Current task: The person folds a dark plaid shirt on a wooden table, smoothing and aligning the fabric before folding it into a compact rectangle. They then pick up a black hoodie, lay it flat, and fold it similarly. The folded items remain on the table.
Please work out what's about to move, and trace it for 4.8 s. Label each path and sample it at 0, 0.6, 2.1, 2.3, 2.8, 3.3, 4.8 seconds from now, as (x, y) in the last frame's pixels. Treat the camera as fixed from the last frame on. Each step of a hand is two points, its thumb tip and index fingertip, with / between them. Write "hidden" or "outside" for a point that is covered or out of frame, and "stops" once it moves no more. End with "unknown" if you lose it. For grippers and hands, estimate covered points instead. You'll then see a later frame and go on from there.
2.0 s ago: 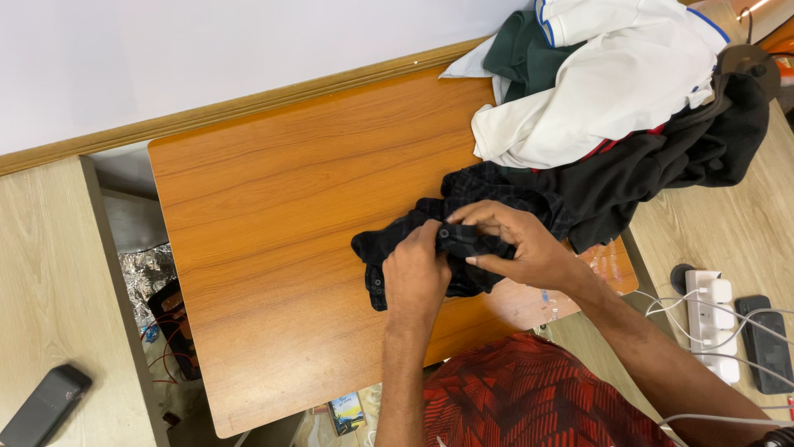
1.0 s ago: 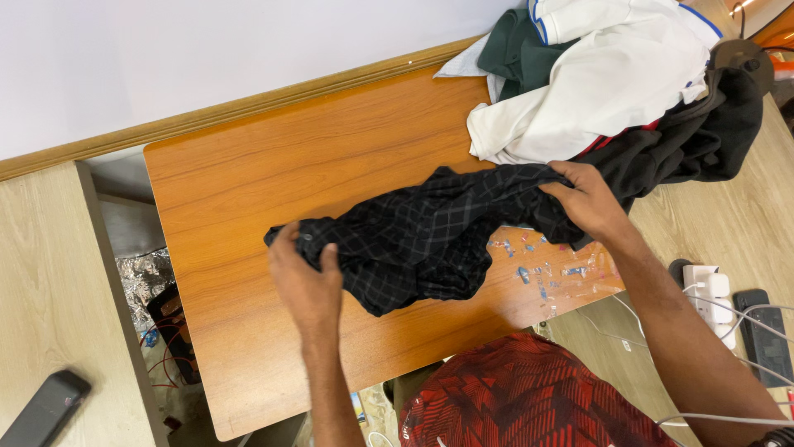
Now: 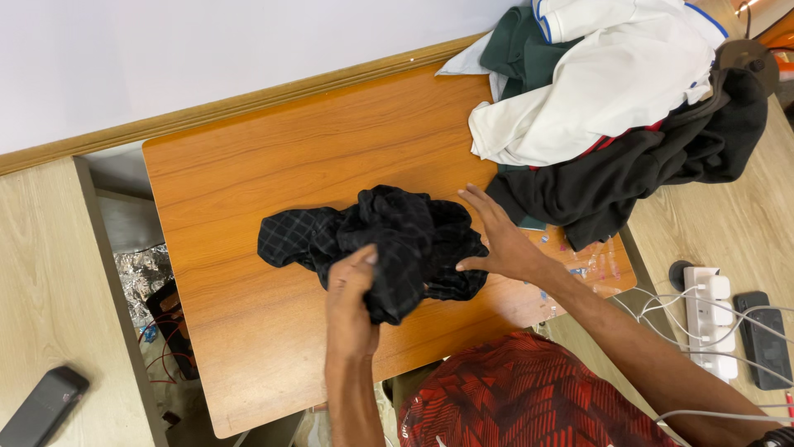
dark plaid shirt: (385, 246) (373, 261) (379, 254) (379, 245) (420, 226) (436, 187) (504, 336)
left hand: (368, 261)/(376, 245) (257, 293)/(242, 325) (368, 249)/(361, 258) (387, 251)/(386, 250) (316, 267)/(294, 255) (294, 225)/(294, 212) (408, 418)/(401, 417)
right hand: (456, 269)/(461, 192) (473, 233)/(469, 212) (468, 238)/(473, 212) (444, 285)/(452, 233) (554, 168)/(544, 156) (650, 123)/(621, 124) (623, 284)/(593, 267)

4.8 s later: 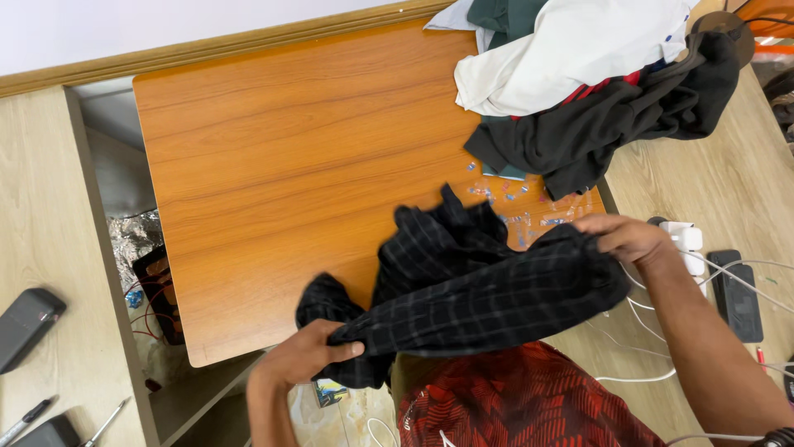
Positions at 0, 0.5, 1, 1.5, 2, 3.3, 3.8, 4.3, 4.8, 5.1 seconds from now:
dark plaid shirt: (465, 288) (398, 182) (342, 152) (353, 156) (359, 160) (388, 153) (384, 150) (396, 174) (365, 201) (361, 200)
left hand: (358, 354)/(355, 356) (206, 150)/(176, 115) (325, 257)/(297, 228) (313, 271)/(264, 250) (291, 295)/(277, 299) (291, 235)/(289, 212) (303, 222)/(324, 189) (325, 249)/(329, 245) (304, 299)/(279, 263) (289, 301)/(248, 274)
right hand: (590, 246)/(563, 232) (576, 80)/(570, 52) (469, 227)/(482, 205) (454, 216)/(462, 210) (499, 207)/(501, 206) (424, 287)/(412, 265) (475, 245)/(478, 234) (489, 242)/(508, 186) (453, 254)/(444, 210) (444, 217)/(417, 182)

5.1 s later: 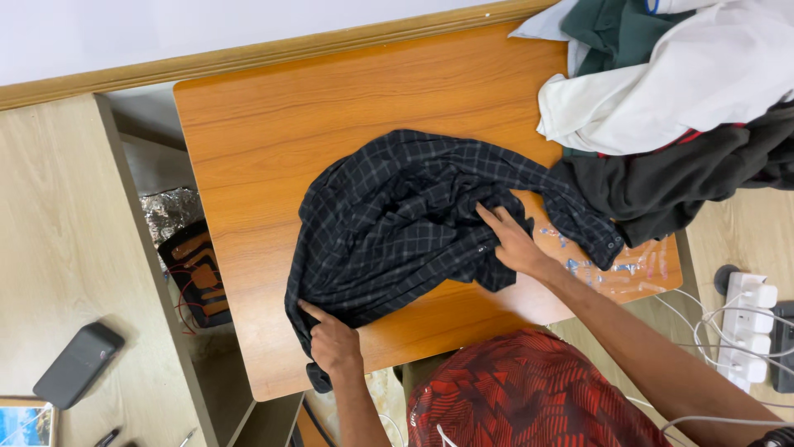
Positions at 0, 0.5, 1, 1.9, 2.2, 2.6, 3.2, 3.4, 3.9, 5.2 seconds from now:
dark plaid shirt: (416, 223) (417, 216) (438, 204) (433, 194) (438, 48) (444, 141) (427, 170) (419, 173) (427, 180) (408, 199)
left hand: (338, 328)/(296, 301) (311, 317)/(300, 294) (344, 228)/(351, 212) (324, 240)/(310, 225) (203, 152)/(208, 133) (252, 302)/(253, 298) (245, 363)/(239, 366) (290, 378)/(286, 378) (339, 268)/(309, 271) (324, 308)/(290, 321)
right hand: (506, 247)/(477, 206) (525, 233)/(508, 221) (575, 227)/(566, 182) (559, 171)/(540, 152) (672, 76)/(676, 5) (594, 195)/(572, 168) (568, 237)/(572, 225) (562, 269)/(569, 256) (551, 248)/(571, 242) (532, 289)/(560, 298)

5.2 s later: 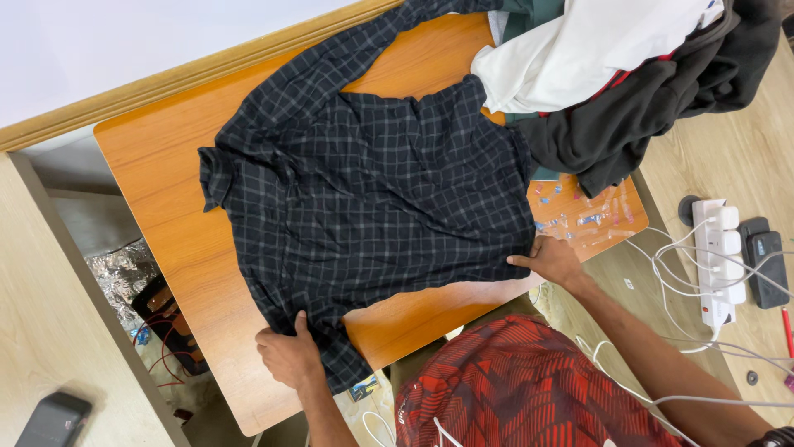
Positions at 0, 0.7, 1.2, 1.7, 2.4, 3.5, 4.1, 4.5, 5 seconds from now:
dark plaid shirt: (372, 192) (376, 189) (367, 197) (393, 201) (377, 185) (366, 170) (360, 170) (375, 200) (374, 224)
left hand: (305, 315)/(272, 335) (344, 377)/(321, 387) (328, 364)/(339, 371) (431, 290)/(421, 279) (372, 286)/(358, 301) (300, 271)/(258, 264) (253, 271)/(252, 276) (304, 353)/(305, 361) (294, 343)/(281, 356)
right hand: (510, 261)/(539, 265) (511, 251)/(539, 246) (509, 254)/(538, 250) (464, 304)/(452, 300) (476, 247)/(478, 222) (522, 268)/(517, 255) (546, 221)/(542, 218) (538, 163)/(539, 167) (527, 174)/(529, 157)

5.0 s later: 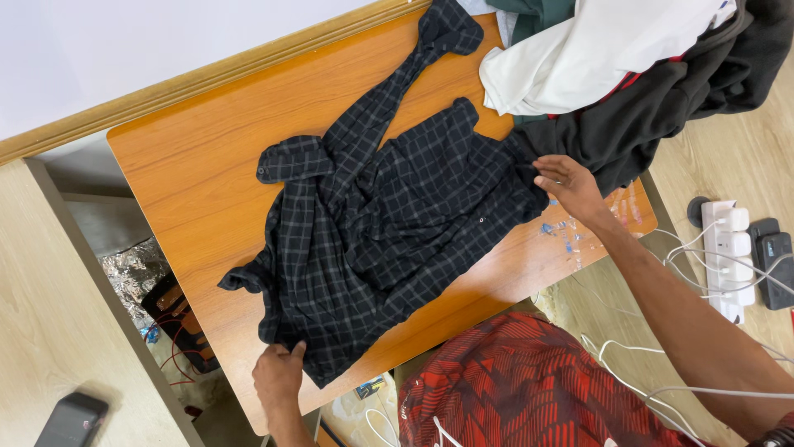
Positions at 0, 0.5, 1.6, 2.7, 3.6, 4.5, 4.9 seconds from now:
dark plaid shirt: (385, 230) (386, 230) (391, 232) (389, 226) (396, 236) (393, 243) (401, 237)
left hand: (306, 348)/(294, 361) (327, 313)/(288, 320) (325, 315)/(296, 308) (318, 320)/(282, 340) (305, 350)/(304, 352) (285, 315)/(278, 320) (319, 227)/(317, 212)
right hand: (538, 179)/(540, 162) (525, 225)/(531, 212) (539, 223)/(537, 209) (528, 212)/(533, 229) (548, 225)/(565, 219) (530, 213)/(547, 197) (483, 253)/(485, 233)

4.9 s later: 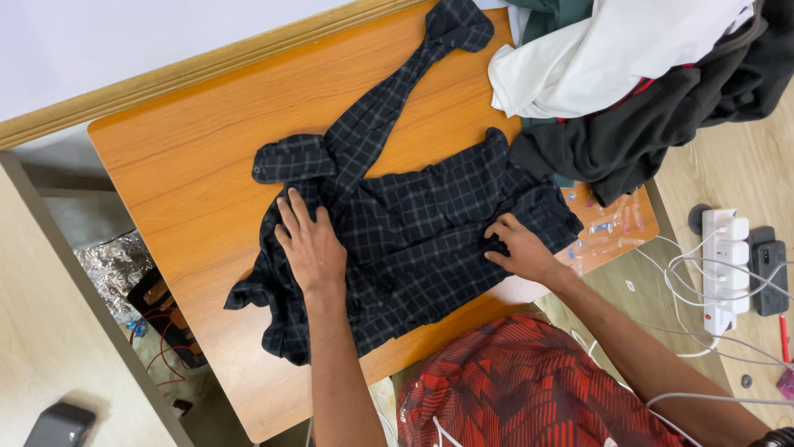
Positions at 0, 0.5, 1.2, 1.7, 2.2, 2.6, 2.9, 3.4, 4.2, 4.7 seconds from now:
dark plaid shirt: (403, 242) (400, 244) (377, 248) (392, 248) (398, 253) (395, 250) (396, 246) (395, 248) (394, 238) (387, 240)
left hand: (320, 232)/(318, 216) (321, 210)/(305, 183) (475, 259)/(464, 244) (379, 321)/(363, 300) (345, 305)/(303, 306) (322, 311)/(315, 301) (324, 337)/(316, 344) (293, 299)/(259, 314) (243, 269)/(247, 258) (269, 316)/(250, 351)
right hand: (486, 258)/(488, 237) (486, 260)/(486, 242) (487, 236)/(464, 238) (547, 211)/(542, 204) (525, 227)/(539, 181) (535, 216)/(530, 204) (535, 229)/(543, 213) (501, 258)/(501, 219) (497, 262)/(504, 209) (527, 234)/(557, 207)

